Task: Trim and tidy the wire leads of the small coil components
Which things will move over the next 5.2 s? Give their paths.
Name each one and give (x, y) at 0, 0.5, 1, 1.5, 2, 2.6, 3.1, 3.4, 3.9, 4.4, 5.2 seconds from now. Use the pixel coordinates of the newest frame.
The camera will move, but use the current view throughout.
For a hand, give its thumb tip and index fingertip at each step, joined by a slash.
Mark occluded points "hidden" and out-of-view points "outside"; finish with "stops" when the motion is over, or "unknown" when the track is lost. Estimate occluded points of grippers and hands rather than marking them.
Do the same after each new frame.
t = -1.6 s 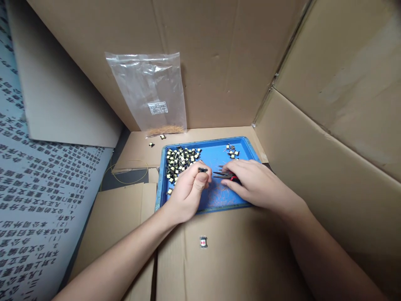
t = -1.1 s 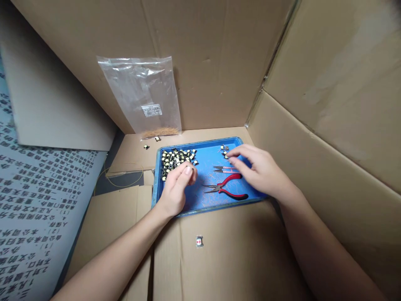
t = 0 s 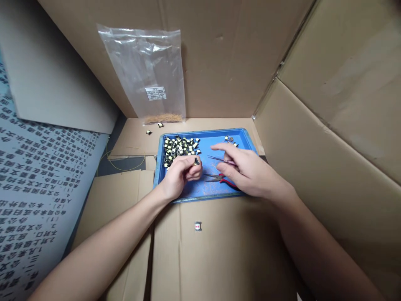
small metal snips: (223, 161) (217, 168) (214, 170) (214, 171) (215, 171) (214, 171) (215, 172) (214, 173) (230, 162) (230, 160) hidden
small black and yellow coil with wire leads: (197, 161) (199, 169) (201, 171) (201, 171) (201, 171) (201, 171) (202, 173) (203, 176) (201, 173) (203, 153) (209, 164)
left hand: (199, 157)/(190, 175) (200, 168)/(196, 188) (202, 167)/(190, 188) (203, 167)/(188, 186) (203, 166)/(188, 185) (204, 166)/(189, 185) (204, 166)/(187, 182) (207, 170)/(187, 183) (204, 170)/(190, 188) (201, 154)/(214, 150) (212, 163)/(213, 186)
right hand: (219, 165)/(212, 155) (217, 173)/(208, 161) (216, 174)/(208, 164) (216, 174)/(207, 165) (216, 174)/(212, 163) (215, 175)/(211, 164) (215, 175)/(212, 163) (216, 176)/(210, 168) (229, 164)/(223, 157) (226, 152)/(220, 157) (220, 166)/(208, 161)

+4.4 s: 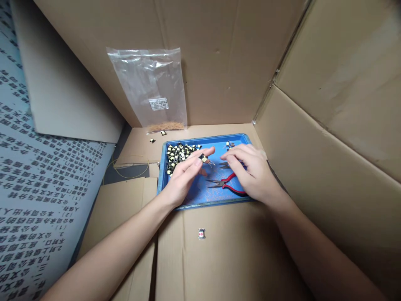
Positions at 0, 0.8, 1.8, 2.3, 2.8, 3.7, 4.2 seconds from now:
small black and yellow coil with wire leads: (204, 159) (210, 170) (211, 172) (211, 174) (211, 172) (211, 174) (214, 168)
left hand: (202, 160)/(215, 156) (213, 169)/(215, 191) (212, 174)/(205, 186) (213, 176)/(205, 187) (214, 174)/(205, 185) (214, 175)/(205, 186) (211, 173)/(217, 160)
right hand: (227, 157)/(221, 162) (220, 171)/(209, 167) (220, 174)/(217, 176) (221, 174)/(220, 180) (221, 169)/(218, 174) (222, 173)/(220, 179) (214, 172)/(221, 174)

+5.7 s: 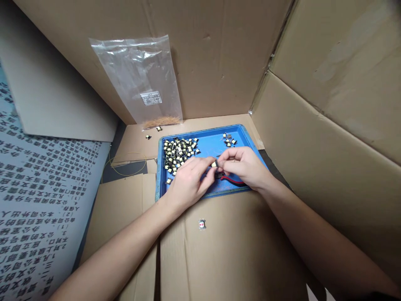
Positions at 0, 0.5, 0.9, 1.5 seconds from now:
right hand: (222, 167)/(220, 168) (220, 165)/(221, 167) (221, 164)/(221, 166) (221, 158)/(219, 159)

